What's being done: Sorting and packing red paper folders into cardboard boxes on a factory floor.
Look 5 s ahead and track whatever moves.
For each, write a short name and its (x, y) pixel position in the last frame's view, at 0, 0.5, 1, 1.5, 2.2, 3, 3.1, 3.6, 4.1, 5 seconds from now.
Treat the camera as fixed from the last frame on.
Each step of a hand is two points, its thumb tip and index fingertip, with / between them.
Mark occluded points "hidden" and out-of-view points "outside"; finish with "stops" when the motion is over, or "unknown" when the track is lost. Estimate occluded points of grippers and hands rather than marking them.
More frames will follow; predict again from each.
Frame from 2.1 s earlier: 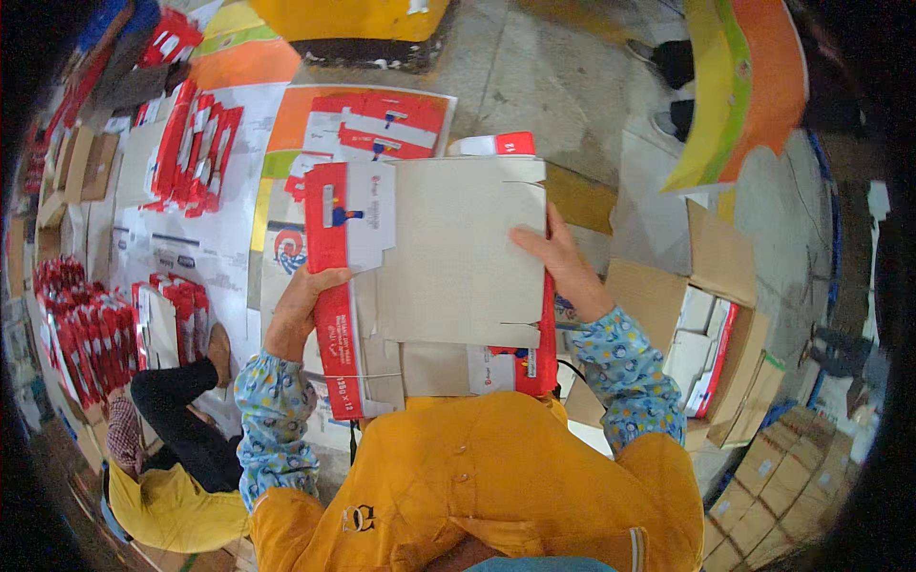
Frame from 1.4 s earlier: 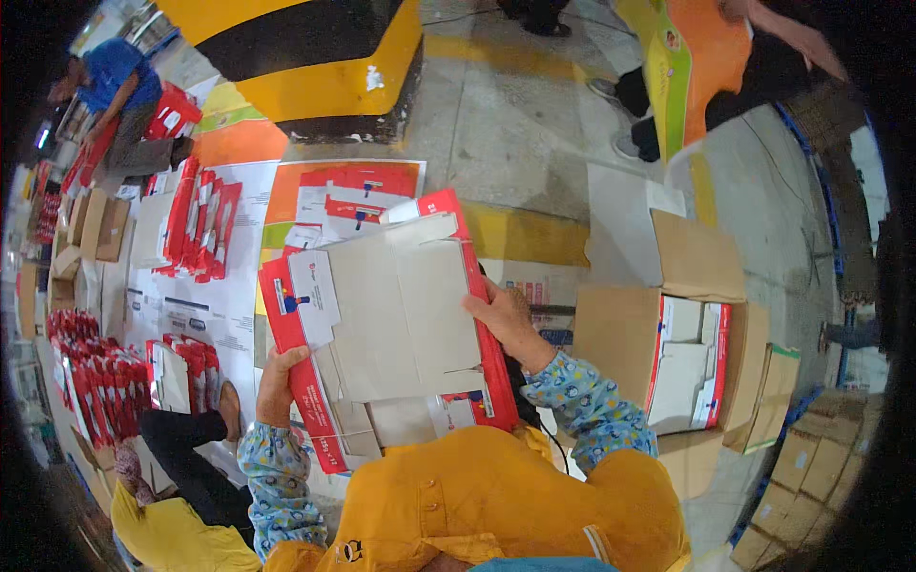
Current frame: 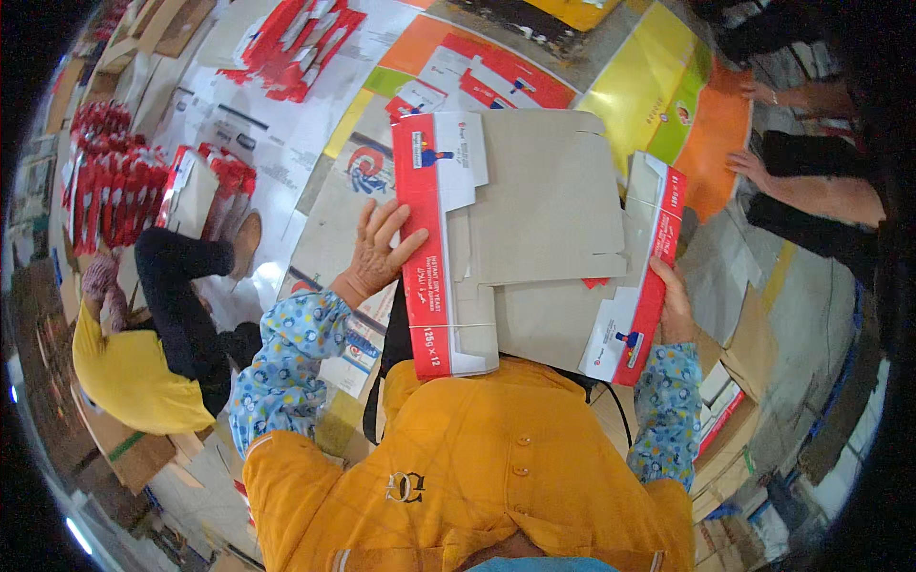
banded bundle of red folders: (487, 229) (450, 205) (517, 51) (576, 187) (606, 206) (571, 167) (578, 172) (581, 172) (558, 161) (564, 160)
banded bundle of red folders: (601, 286) (648, 261) (640, 137) (620, 215) (639, 238) (617, 192) (621, 195) (627, 189) (604, 179) (619, 176)
left hand: (420, 250)/(426, 233) (385, 174)/(400, 140) (544, 61)/(501, 18) (596, 199)/(568, 141) (628, 225)/(616, 170) (602, 178)/(569, 136) (608, 176)/(574, 133) (603, 160)/(582, 127) (592, 130)/(564, 80) (620, 177)/(591, 92)
right hand: (654, 257)/(647, 247) (716, 246)/(716, 223) (669, 104)/(716, 67) (613, 191)/(664, 153) (633, 218)/(693, 190) (605, 173)/(662, 133) (609, 167)/(664, 131) (621, 166)/(649, 137) (623, 173)/(638, 140) (658, 188)/(641, 160)

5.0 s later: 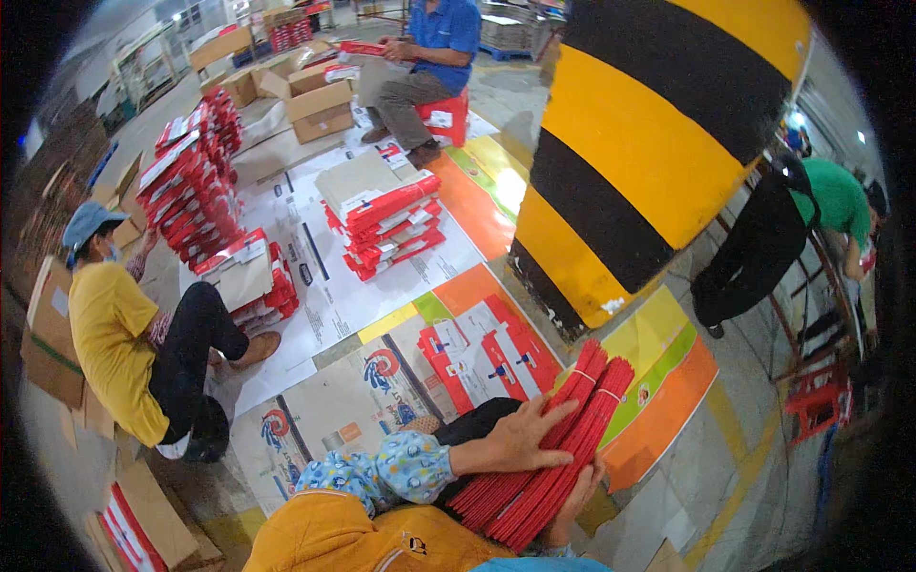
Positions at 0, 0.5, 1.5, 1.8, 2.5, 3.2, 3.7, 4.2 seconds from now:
banded bundle of red folders: (567, 455) (577, 447) (551, 444) (550, 441) (555, 441) (559, 449) stops
left hand: (566, 456)/(570, 395) (579, 462)/(588, 398) (550, 462)/(569, 394) (545, 461)/(570, 394) (540, 453)/(567, 390) (549, 467)/(566, 395) (542, 457)/(562, 391) (551, 463)/(569, 395)
right hand: (593, 466)/(589, 445) (576, 478)/(587, 449) (546, 474)/(565, 449) (546, 479)/(565, 455) (565, 488)/(577, 468) (535, 490)/(555, 480) (558, 492)/(569, 477) (548, 487)/(568, 471)

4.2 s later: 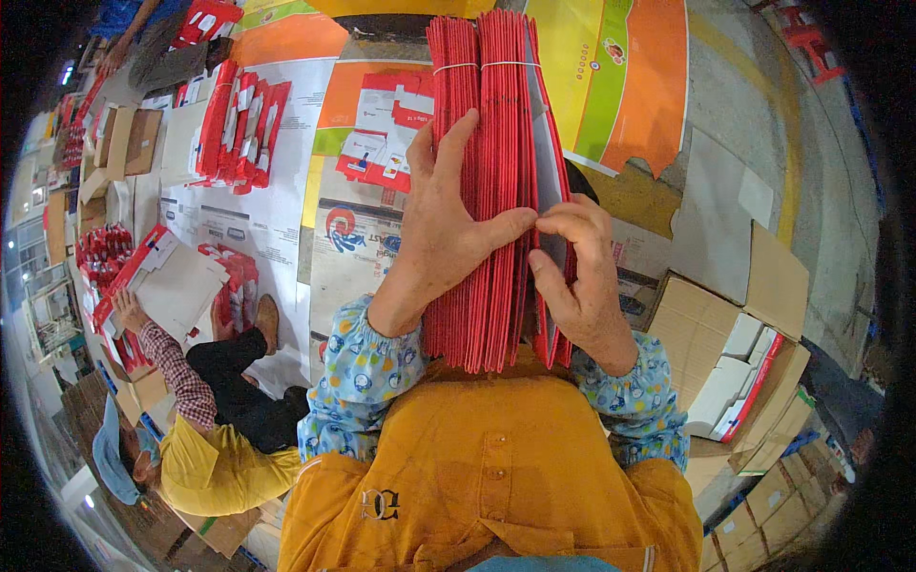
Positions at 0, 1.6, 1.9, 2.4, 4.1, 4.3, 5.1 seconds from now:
banded bundle of red folders: (515, 193) (516, 199) (520, 195) (526, 194) (534, 198) (527, 193) (532, 189)
left hand: (522, 218)/(465, 115) (516, 227)/(457, 125) (511, 223)/(462, 121) (518, 213)/(474, 117) (521, 225)/(469, 128) (522, 221)/(469, 125) (490, 213)/(458, 121)
right hand: (543, 255)/(547, 221) (514, 276)/(544, 251) (554, 260)/(559, 225) (550, 191)/(545, 159) (557, 248)/(563, 222) (529, 250)/(542, 223) (582, 239)/(567, 215)

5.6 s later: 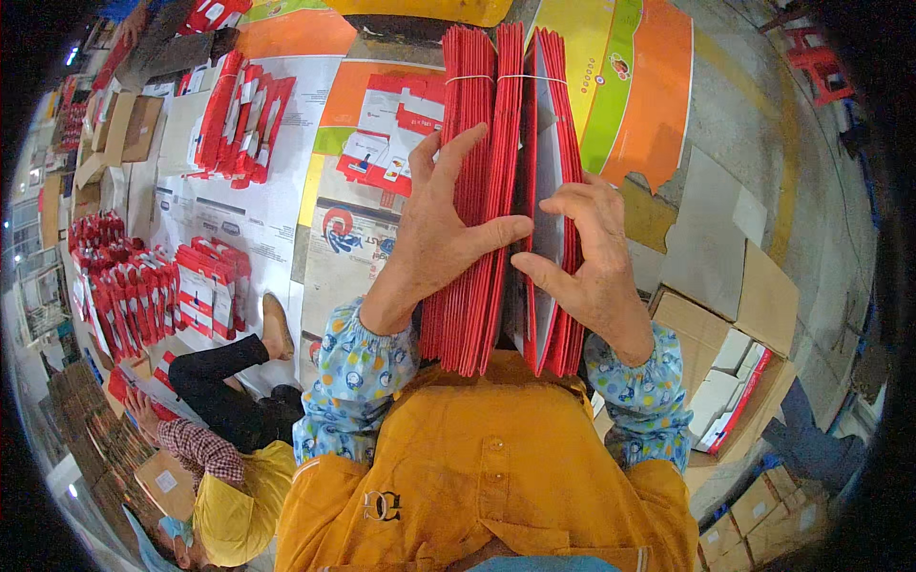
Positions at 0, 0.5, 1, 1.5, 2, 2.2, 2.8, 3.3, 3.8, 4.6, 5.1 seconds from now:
left hand: (523, 231)/(474, 130) (526, 232)/(481, 133) (497, 221)/(465, 130) (516, 228)/(475, 131) (499, 221)/(472, 130) (498, 221)/(468, 130) (524, 233)/(477, 133) (495, 220)/(463, 132) (519, 232)/(478, 135) (521, 233)/(478, 136) (483, 217)/(464, 136)
right hand: (543, 243)/(548, 210) (519, 265)/(544, 231) (578, 247)/(572, 226) (533, 260)/(549, 240) (555, 245)/(548, 224) (557, 246)/(559, 228) (513, 256)/(534, 228) (546, 248)/(552, 206) (510, 258)/(543, 231) (502, 266)/(537, 237) (574, 248)/(565, 227)

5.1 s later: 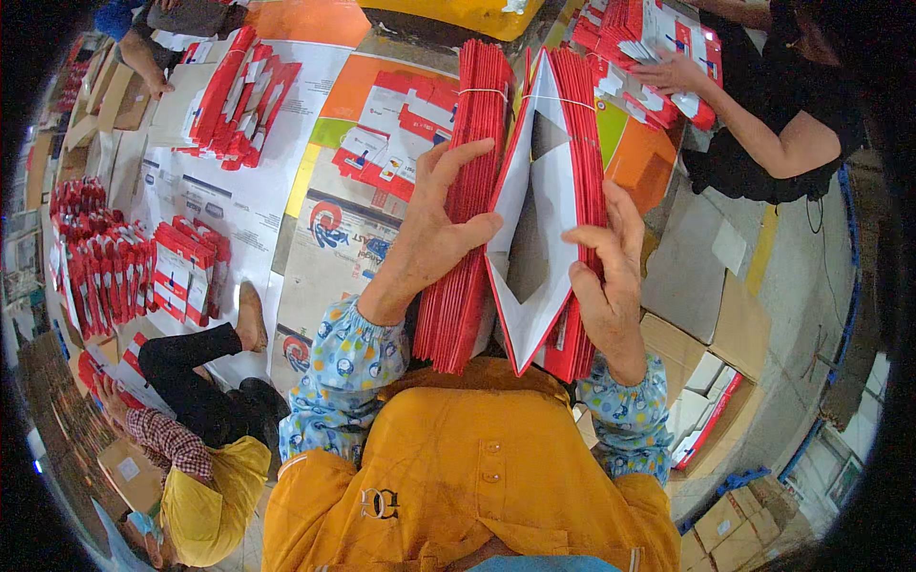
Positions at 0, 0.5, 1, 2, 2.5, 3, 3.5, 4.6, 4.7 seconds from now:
banded bundle of red folders: (469, 206) (480, 211) (484, 215) (478, 211) (482, 213) (494, 214) (498, 214) stops
banded bundle of red folders: (565, 212) (561, 215) (561, 218) (566, 223) (563, 220) (568, 225) (569, 223) (580, 236) (580, 236)
left hand: (496, 225)/(488, 145) (529, 237)/(503, 143) (533, 245)/(509, 145) (506, 226)/(491, 147) (509, 223)/(505, 149) (520, 232)/(519, 153) (516, 226)/(517, 151) (517, 232)/(496, 163) (515, 231)/(494, 163)
right hand: (579, 263)/(574, 242) (541, 268)/(557, 258) (540, 273)/(556, 252) (549, 270)/(557, 262) (514, 275)/(546, 253) (529, 275)/(555, 253) (539, 269)/(552, 237) (523, 266)/(552, 258) (530, 263)/(551, 253)

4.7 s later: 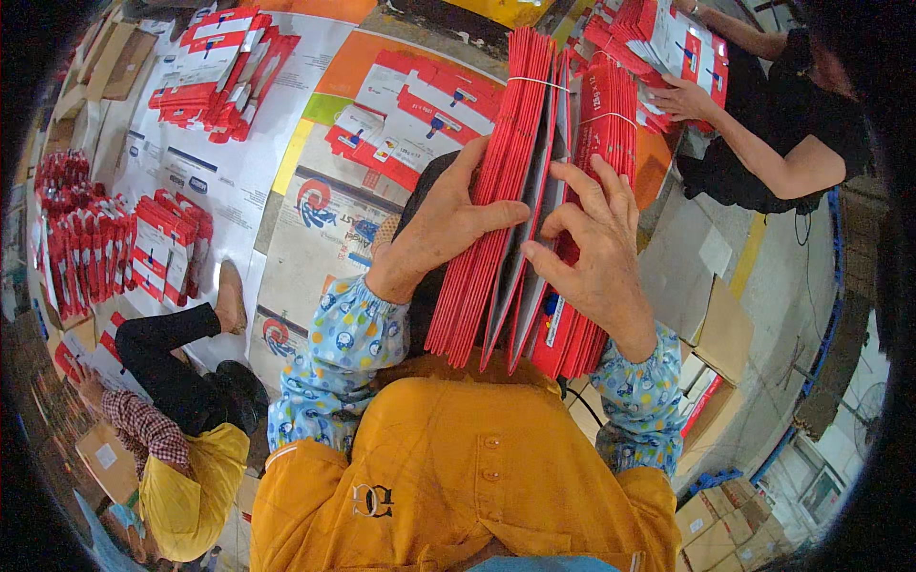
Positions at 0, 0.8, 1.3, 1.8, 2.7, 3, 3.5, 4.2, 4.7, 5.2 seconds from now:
banded bundle of red folders: (591, 222) (589, 216) (588, 211) (591, 214) (590, 213) (591, 212) (592, 214) (590, 224) (593, 225) (596, 204)
left hand: (527, 212)/(506, 145) (525, 204)/(506, 140) (526, 202)/(508, 141) (522, 199)/(499, 140) (529, 197)/(513, 143) (521, 197)/(507, 144) (520, 196)/(501, 146) (541, 190)/(525, 139) (529, 193)/(518, 124) (512, 192)/(501, 142)
right hand: (539, 246)/(561, 237) (527, 238)/(553, 225) (528, 236)/(549, 217) (539, 232)/(553, 222) (532, 230)/(549, 219) (531, 240)/(551, 215) (536, 235)/(551, 224) (536, 222)/(562, 202) (549, 225)/(570, 204) (547, 224)/(558, 206)

